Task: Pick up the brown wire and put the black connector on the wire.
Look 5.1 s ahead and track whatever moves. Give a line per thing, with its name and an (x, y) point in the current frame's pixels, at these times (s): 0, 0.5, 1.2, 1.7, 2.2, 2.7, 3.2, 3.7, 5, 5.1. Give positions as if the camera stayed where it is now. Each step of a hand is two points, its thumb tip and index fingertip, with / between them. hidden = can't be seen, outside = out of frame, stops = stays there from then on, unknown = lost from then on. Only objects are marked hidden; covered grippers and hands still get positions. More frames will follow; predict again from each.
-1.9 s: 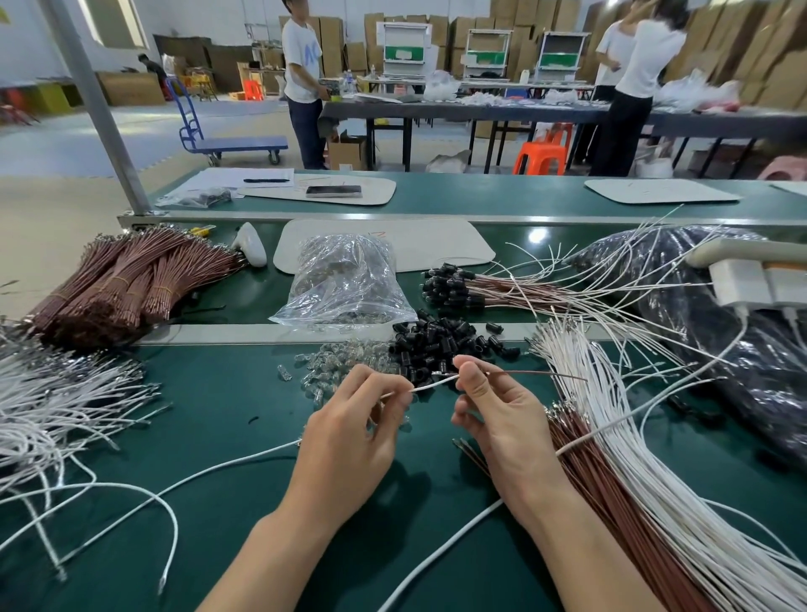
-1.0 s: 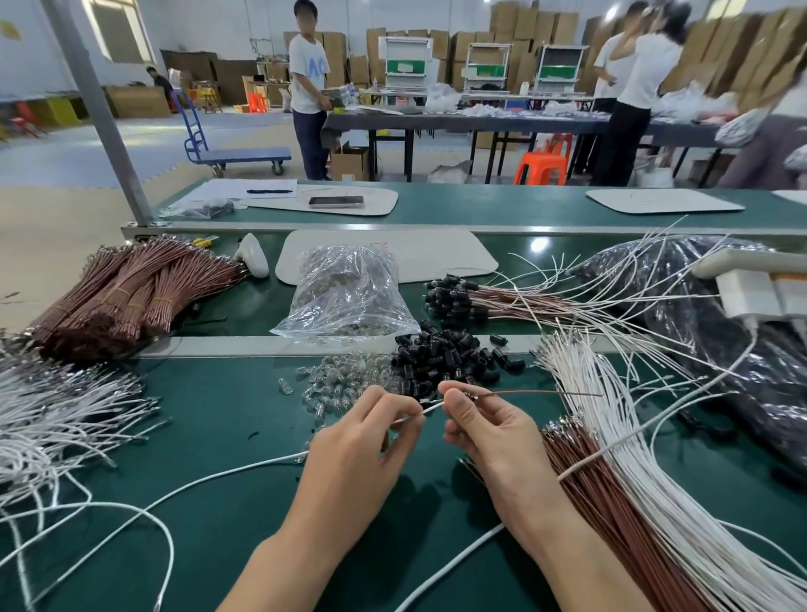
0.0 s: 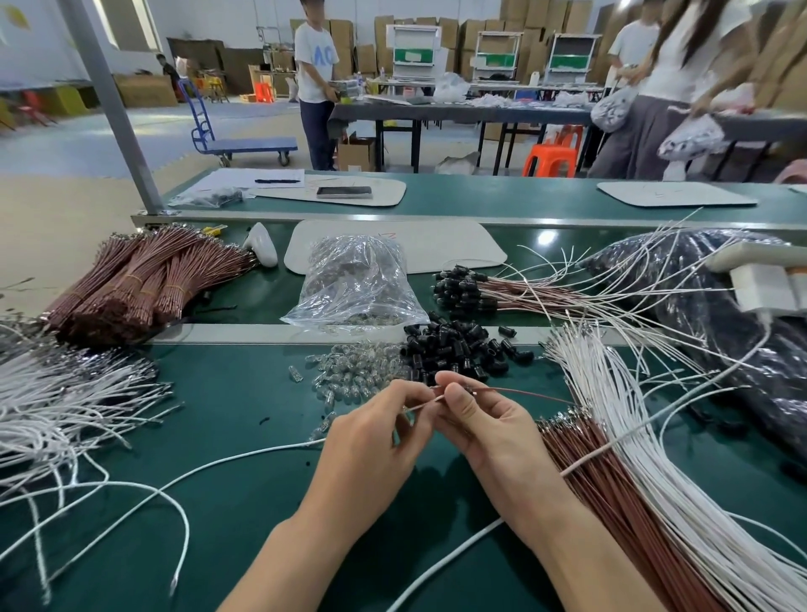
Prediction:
short brown wire: (494, 389) (495, 394) (499, 389) (499, 396) (493, 387) (489, 373) (445, 377) (442, 372) (530, 387) (529, 385)
long white wire: (240, 454) (241, 456) (237, 458) (241, 461) (239, 459) (251, 461) (400, 384) (531, 365) (603, 410) (601, 414)
black connector: (467, 389) (464, 398) (466, 392) (455, 399) (431, 391) (431, 389) (421, 383) (395, 374) (443, 394) (453, 387)
left hand: (438, 414)/(436, 406) (432, 409)/(438, 402) (425, 402)/(423, 402) (435, 405)/(434, 405) (424, 401)/(426, 379) (417, 395)/(418, 377) (406, 391)/(404, 371) (377, 377)/(377, 364) (429, 401)/(426, 404) (428, 400)/(424, 396)
right hand: (448, 390)/(432, 376) (442, 392)/(423, 378) (444, 395)/(430, 378) (436, 399)/(420, 382) (445, 375)/(410, 397) (462, 378)/(437, 377) (575, 349)/(546, 346) (683, 349)/(652, 338) (459, 381)/(438, 373) (470, 374)/(450, 367)

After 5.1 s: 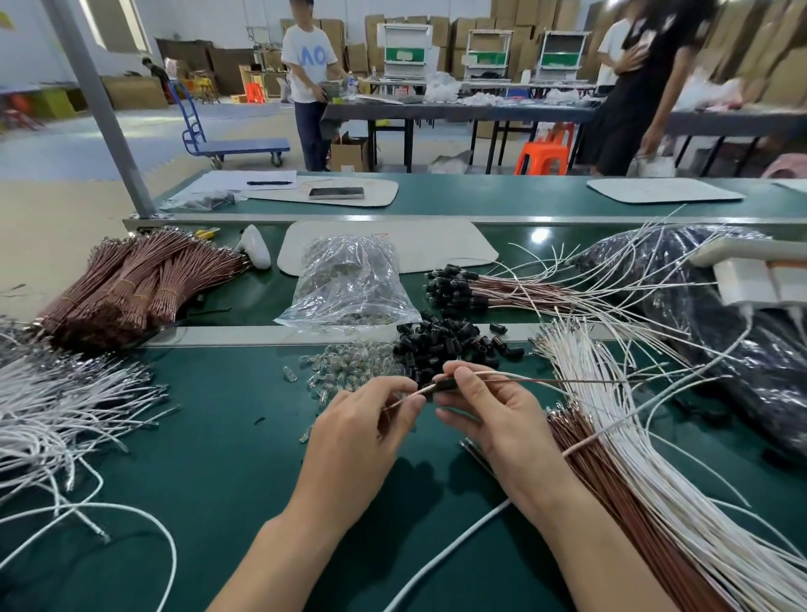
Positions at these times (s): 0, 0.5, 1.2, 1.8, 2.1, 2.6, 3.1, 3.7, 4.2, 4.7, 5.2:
short brown wire: (517, 380) (516, 374) (514, 383) (511, 373) (513, 370) (512, 363) (512, 362) (512, 363) (497, 359) stops
long white wire: (586, 406) (587, 411) (584, 406) (586, 392) (588, 394) (589, 388) (587, 393) (578, 401) stops
black connector: (444, 384) (460, 376) (451, 390) (456, 392) (458, 393) (456, 388) (456, 389) (455, 384) stops
left hand: (419, 396)/(416, 393) (404, 394)/(405, 388) (412, 391)/(418, 394) (416, 390)/(421, 407) (423, 396)/(425, 405) (419, 394)/(419, 417) (413, 397)/(419, 428) (425, 400)/(431, 417) (422, 397)/(426, 412) stops
right hand: (460, 370)/(440, 364) (474, 366)/(455, 361) (433, 394)/(430, 378) (434, 394)/(438, 386) (434, 395)/(437, 386) (427, 389)/(438, 385) (428, 391)/(439, 388) (434, 387)/(440, 363) (429, 386)/(415, 402) stops

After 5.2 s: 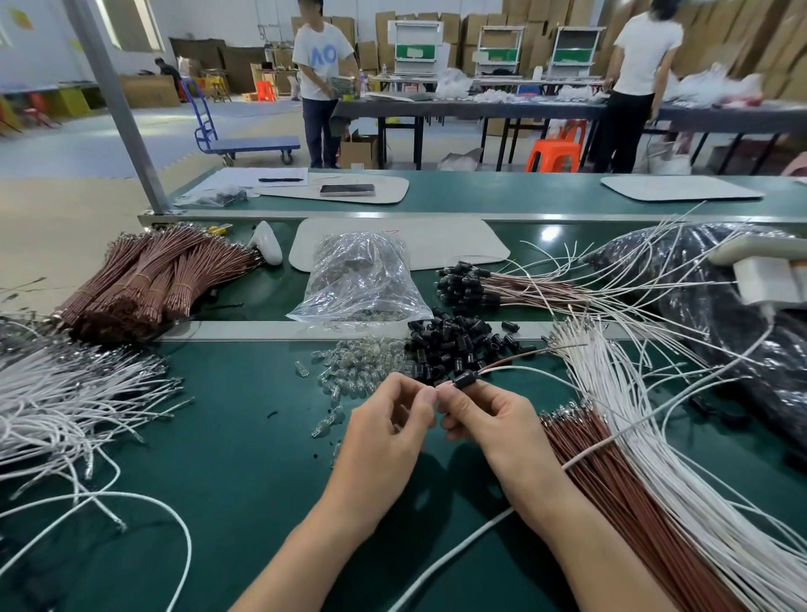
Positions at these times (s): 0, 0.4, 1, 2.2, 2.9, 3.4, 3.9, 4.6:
short brown wire: (512, 358) (522, 361) (531, 365) (510, 366) (509, 365) (513, 378) (514, 382) (500, 370)
long white wire: (590, 397) (602, 404) (606, 404) (594, 403) (593, 400) (602, 416) (606, 418) (587, 409)
black connector: (464, 379) (477, 374) (482, 371) (468, 376) (463, 381) (466, 386) (469, 389) (449, 378)
small clear plastic insert: hidden hidden (392, 365) (429, 391) (428, 394) (431, 399) (431, 400) (414, 388)
left hand: (433, 388)/(437, 404) (347, 392)/(344, 391) (392, 375)/(392, 361) (420, 396)/(422, 388) (419, 398)/(423, 389) (431, 411)/(435, 396) (433, 411)/(433, 392) (414, 399)/(416, 390)
right hand: (442, 386)/(431, 400) (451, 382)/(439, 397) (457, 375)/(444, 388) (442, 379)/(428, 392) (439, 383)/(423, 390) (442, 393)/(430, 407) (439, 395)/(429, 404) (473, 366)/(443, 369)

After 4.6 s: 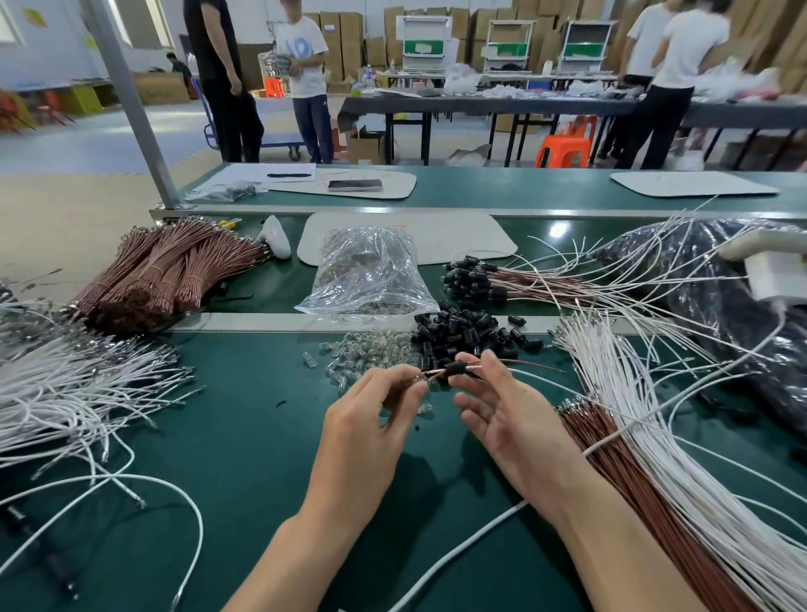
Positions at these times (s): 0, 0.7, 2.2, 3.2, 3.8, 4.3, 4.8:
short brown wire: (507, 361) (508, 361) (513, 376) (489, 383) (500, 381) (501, 386) (494, 390)
long white wire: (593, 400) (591, 393) (588, 394) (567, 397) (578, 400) (584, 395) (578, 401)
black connector: (455, 368) (454, 372) (431, 378) (401, 389) (400, 381) (419, 385) (400, 389)
left hand: (421, 388)/(423, 379) (427, 392)/(429, 382) (429, 388)/(421, 362) (422, 387)/(396, 419) (420, 384)/(412, 402) (432, 398)/(434, 380) (415, 386)/(398, 407)
right hand: (480, 357)/(450, 360) (463, 376)/(442, 356) (449, 373)/(438, 364) (454, 374)/(433, 381) (449, 365)/(423, 373) (437, 371)/(415, 385) (425, 383)/(406, 390)

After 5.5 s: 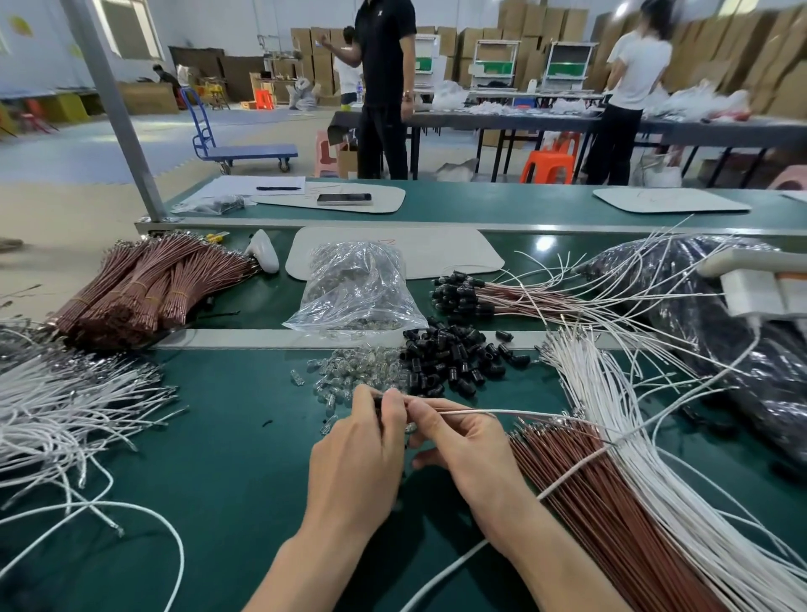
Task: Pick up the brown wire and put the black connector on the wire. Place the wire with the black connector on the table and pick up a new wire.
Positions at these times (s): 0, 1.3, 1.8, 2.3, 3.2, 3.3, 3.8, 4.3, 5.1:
short brown wire: (479, 411) (485, 407) (490, 411) (473, 413) (486, 412) (483, 409) (493, 411) (455, 360) (509, 284)
long white wire: (561, 418) (558, 411) (554, 434) (548, 439) (556, 431) (551, 428) (562, 428) (548, 368) (571, 278)
black connector: (378, 401) (377, 400) (383, 405) (372, 400) (373, 401) (370, 401) (381, 406) (354, 376) hidden
left hand: (394, 399)/(388, 421) (397, 388)/(398, 409) (401, 398)/(383, 433) (389, 389)/(382, 426) (385, 387)/(382, 426) (385, 388)/(382, 426) (395, 397)/(388, 432) (355, 381)/(361, 378) (479, 261)/(468, 258)
right hand: (410, 405)/(391, 396) (415, 400)/(397, 391) (407, 405)/(392, 404) (410, 426)/(387, 401) (417, 414)/(388, 412) (413, 400)/(388, 409) (413, 405)/(394, 414) (496, 355)/(481, 350) (577, 255)/(572, 256)

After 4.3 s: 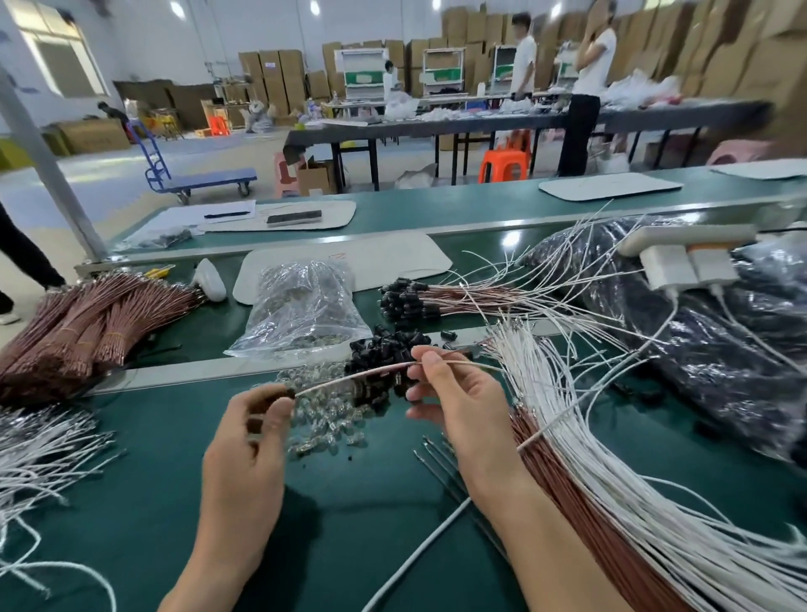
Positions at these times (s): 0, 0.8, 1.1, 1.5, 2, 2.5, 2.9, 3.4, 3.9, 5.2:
short brown wire: (385, 367) (452, 285) hidden hidden hidden hidden hidden hidden hidden hidden
long white wire: (473, 363) (506, 272) hidden hidden hidden hidden hidden hidden hidden hidden
short brown wire: hidden hidden hidden hidden hidden hidden (434, 419) (302, 392) stops
left hand: (286, 400)/(292, 397) (420, 266)/(411, 264) (373, 294)/(369, 286) (298, 465)/(271, 424) (359, 414)/(335, 379) (333, 409)/(336, 394) (322, 414)/(340, 402) (273, 394)/(291, 391) (261, 391)/(279, 391) (266, 392)/(283, 390)
right hand: (424, 356)/(408, 354) (506, 249)/(504, 251) (508, 262)/(506, 255) (491, 348)/(504, 302) (443, 437)/(461, 419) (450, 460)/(460, 448) (413, 407)/(415, 412) (357, 359)/(357, 339) (409, 389)/(413, 376) (412, 379)/(417, 356)

